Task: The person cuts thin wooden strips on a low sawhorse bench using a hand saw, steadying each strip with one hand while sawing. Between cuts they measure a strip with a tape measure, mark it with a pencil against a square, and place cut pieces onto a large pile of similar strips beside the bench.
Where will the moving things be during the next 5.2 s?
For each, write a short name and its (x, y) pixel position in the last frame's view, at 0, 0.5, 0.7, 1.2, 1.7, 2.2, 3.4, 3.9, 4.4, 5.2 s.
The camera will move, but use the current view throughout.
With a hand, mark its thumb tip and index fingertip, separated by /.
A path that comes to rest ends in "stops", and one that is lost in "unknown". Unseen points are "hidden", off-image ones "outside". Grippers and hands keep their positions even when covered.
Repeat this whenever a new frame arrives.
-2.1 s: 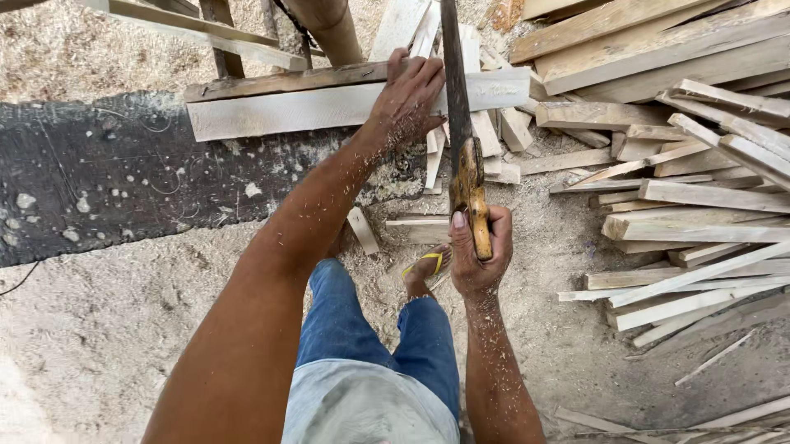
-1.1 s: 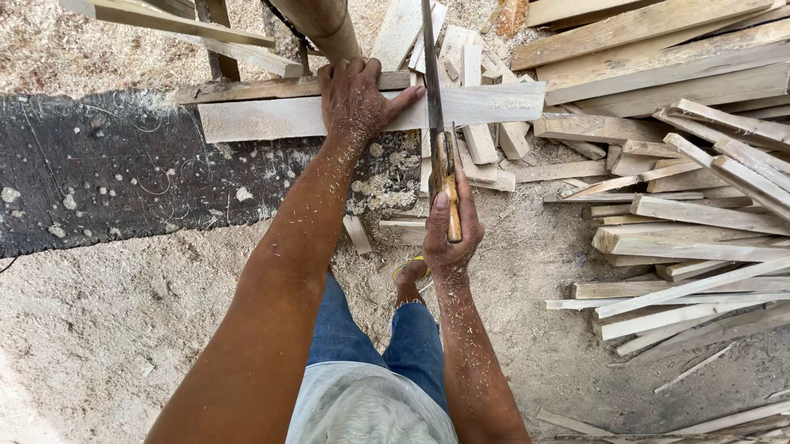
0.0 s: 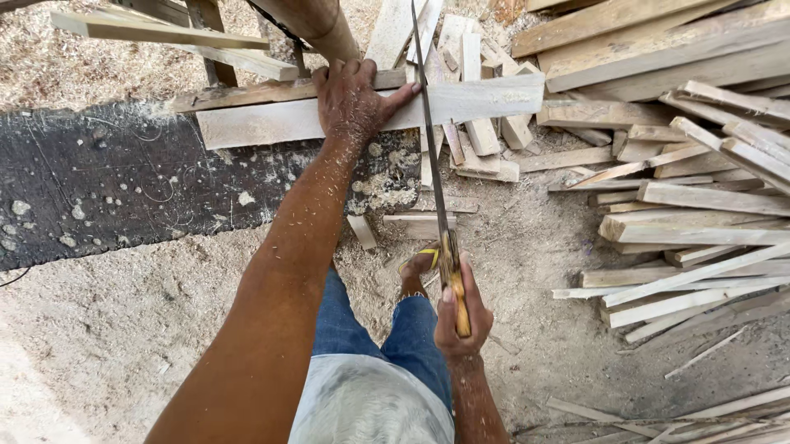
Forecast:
hand saw with wooden handle: (436, 173) (433, 184) (426, 90) (422, 104) (420, 106) (420, 112) (415, 74) (411, 53) (410, 50) (438, 202)
right hand: (451, 286)/(465, 253) (448, 299)/(463, 271) (433, 165)/(435, 143) (427, 179)/(439, 151) (425, 178)/(436, 151) (426, 198)/(438, 169) (419, 139)/(428, 105) (414, 123)/(422, 92) (416, 123)/(426, 90) (455, 306)/(471, 273)

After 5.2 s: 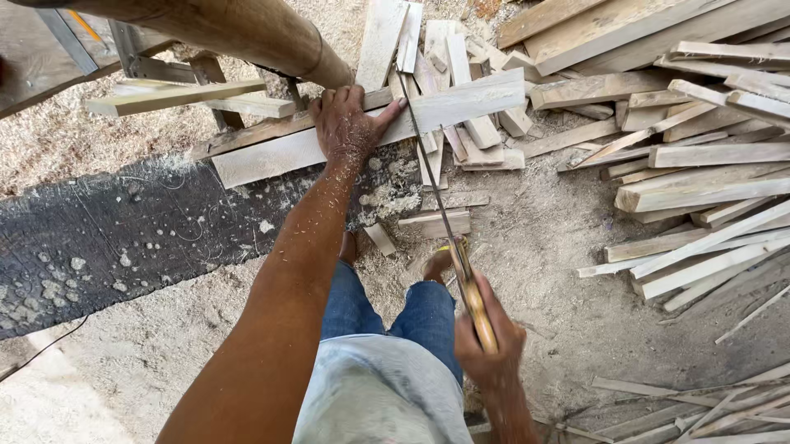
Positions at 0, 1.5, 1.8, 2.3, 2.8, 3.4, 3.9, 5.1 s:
hand saw with wooden handle: (441, 207) (442, 218) (410, 105) (408, 97) (442, 225) (412, 174) (390, 238) outside
short pale wooden board: (364, 131) (364, 131) (364, 131) (364, 131) (364, 131) (311, 138) (334, 160) outside
left hand: (403, 108)/(361, 98) (402, 103)/(360, 90) (401, 103)/(359, 89) (404, 104)/(362, 93) (401, 101)/(359, 89) (356, 174)/(337, 116) (308, 219)/(285, 169) outside
right hand: (472, 305)/(482, 271) (464, 317)/(477, 278) (425, 185)/(438, 152) (424, 169)/(433, 137) (465, 305)/(478, 274) (413, 241)/(435, 219) (398, 297)/(416, 273) (30, 298)/outside

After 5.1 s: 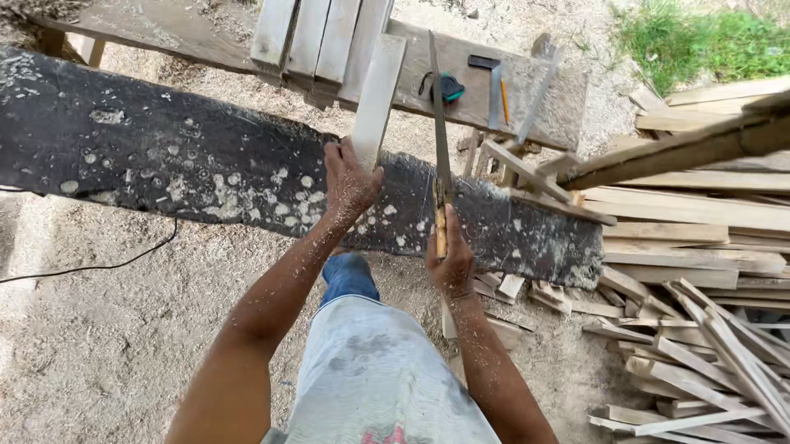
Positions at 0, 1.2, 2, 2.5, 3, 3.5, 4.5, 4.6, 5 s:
hand saw with wooden handle: (441, 142) (402, 106) (406, 155) stops
short pale wooden board: (377, 105) (350, 75) (350, 75) (350, 75) hidden hidden hidden hidden hidden
left hand: (377, 173)/(349, 142) (405, 155)/(409, 135) (509, 374)/(517, 366) (554, 377)/(560, 362) (584, 391)/(584, 374) outside outside outside outside
right hand: (434, 227)/(452, 204) (405, 175)/(409, 169) (535, 380)/(542, 369) (589, 389)/(595, 378) (632, 401)/(638, 386) outside outside outside outside

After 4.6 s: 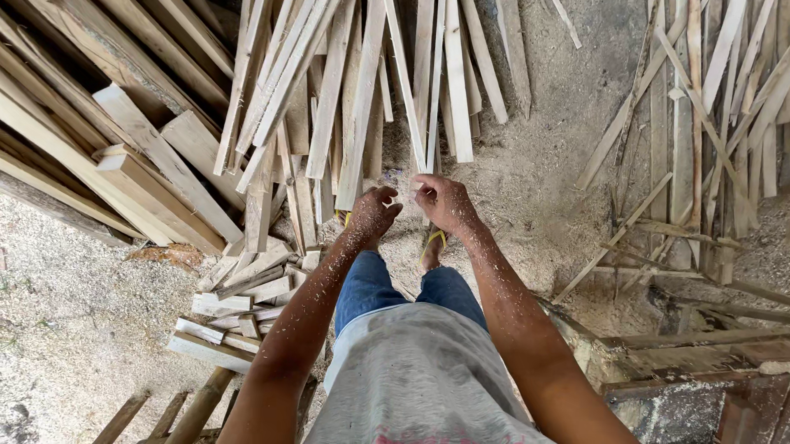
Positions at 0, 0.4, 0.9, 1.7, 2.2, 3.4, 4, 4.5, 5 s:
long wooden plank: (422, 72) (422, 72) (422, 72) (420, 104) (448, 89) (391, 385) outside outside outside
thin pale wooden strip: (405, 84) (405, 84) (402, 127) (359, 110) (355, 87) (355, 87) hidden hidden hidden
left hand: (401, 206)/(395, 192) (435, 180)/(422, 175) (437, 150)/(415, 141) (391, 173)/(369, 158) (461, 145)/(449, 147) outside outside outside outside
right hand: (416, 195)/(417, 179) (435, 161)/(435, 158) (415, 162)/(420, 164) (403, 175)/(428, 137) (475, 194)/(443, 174) (415, 383)/(385, 390) outside outside outside

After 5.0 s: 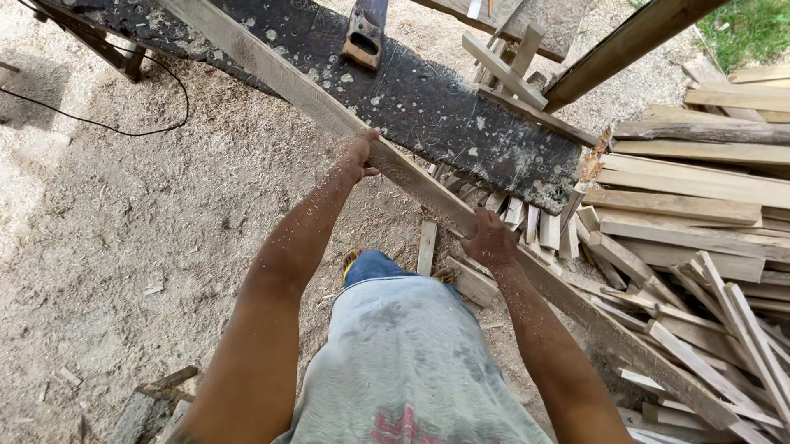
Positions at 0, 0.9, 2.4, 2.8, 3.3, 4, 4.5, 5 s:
hand saw with wooden handle: (368, 25) outside (629, 272) (611, 201) (563, 83) (577, 119) stops
long wooden plank: (413, 183) (312, 100) (457, 161) (416, 136) (378, 102) (359, 105) stops
metal try square: hidden (479, 4) (479, 4) (479, 4) (479, 4) (479, 4) (473, 11) (482, 146)
orange pencil: hidden outside hidden hidden hidden outside (491, 6) (498, 170)
left hand: (382, 123)/(373, 139) (304, 91)/(270, 77) (537, 242)/(565, 209) (506, 195)/(523, 176) (482, 152)/(479, 127) (470, 25)/(455, 31) (461, 55)/(459, 53) (461, 172)/(459, 171)
right hand: (466, 238)/(476, 211) (351, 81)/(362, 56) (559, 339)/(557, 341) (564, 279)/(554, 282) (522, 155)/(532, 162) (486, 25)/(499, 8) (486, 45)/(490, 35) (481, 185)/(481, 185)

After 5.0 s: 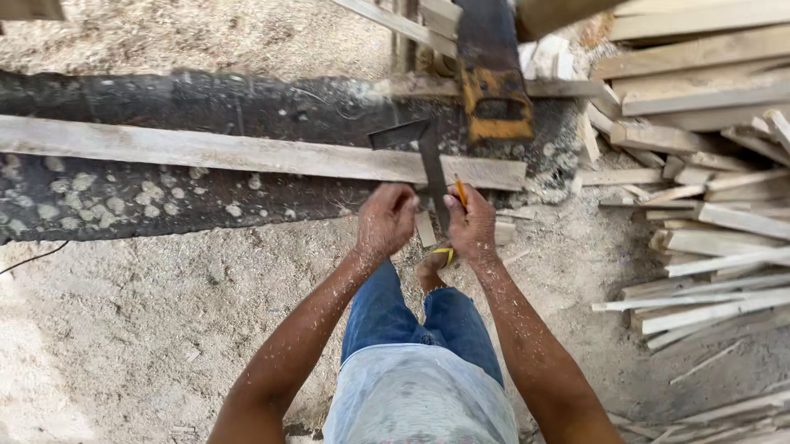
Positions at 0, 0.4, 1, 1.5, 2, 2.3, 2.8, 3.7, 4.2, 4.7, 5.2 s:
hand saw with wooden handle: (490, 62) (490, 62) (490, 62) (490, 62) (490, 62) (490, 62) (490, 62) (490, 62) (490, 62) (490, 62) (501, 44)
long wooden plank: (265, 154) (312, 156) (313, 167) (315, 167) (315, 167) (315, 167) (315, 167) (315, 167) (246, 163) (193, 173) (235, 175)
metal try square: (427, 158) (500, 198) (491, 203) (491, 201) (491, 206) (491, 207) (489, 210) (478, 205) (382, 49) (369, 2) outside
orange pencil: (460, 192) (513, 224) (500, 216) (542, 214) (514, 211) (515, 224) (518, 208) (470, 222) (393, 61) outside outside
left hand: (413, 200)/(410, 199) (468, 179)/(452, 157) (504, 172)/(504, 149) (502, 178)/(498, 156) (503, 178)/(502, 154) (505, 178)/(503, 155) (503, 178)/(503, 155) (492, 179)/(497, 155) (357, 108)/(335, 90) (368, 125)/(348, 106) (366, 127)/(345, 110)
right hand: (447, 196)/(447, 192) (503, 234)/(500, 232) (492, 221)/(497, 215) (540, 207)/(518, 202) (516, 205)/(518, 185) (517, 219)/(514, 200) (522, 201)/(525, 180) (475, 233)/(479, 229) (390, 75)/(396, 68) outside (462, 128)/(488, 114)

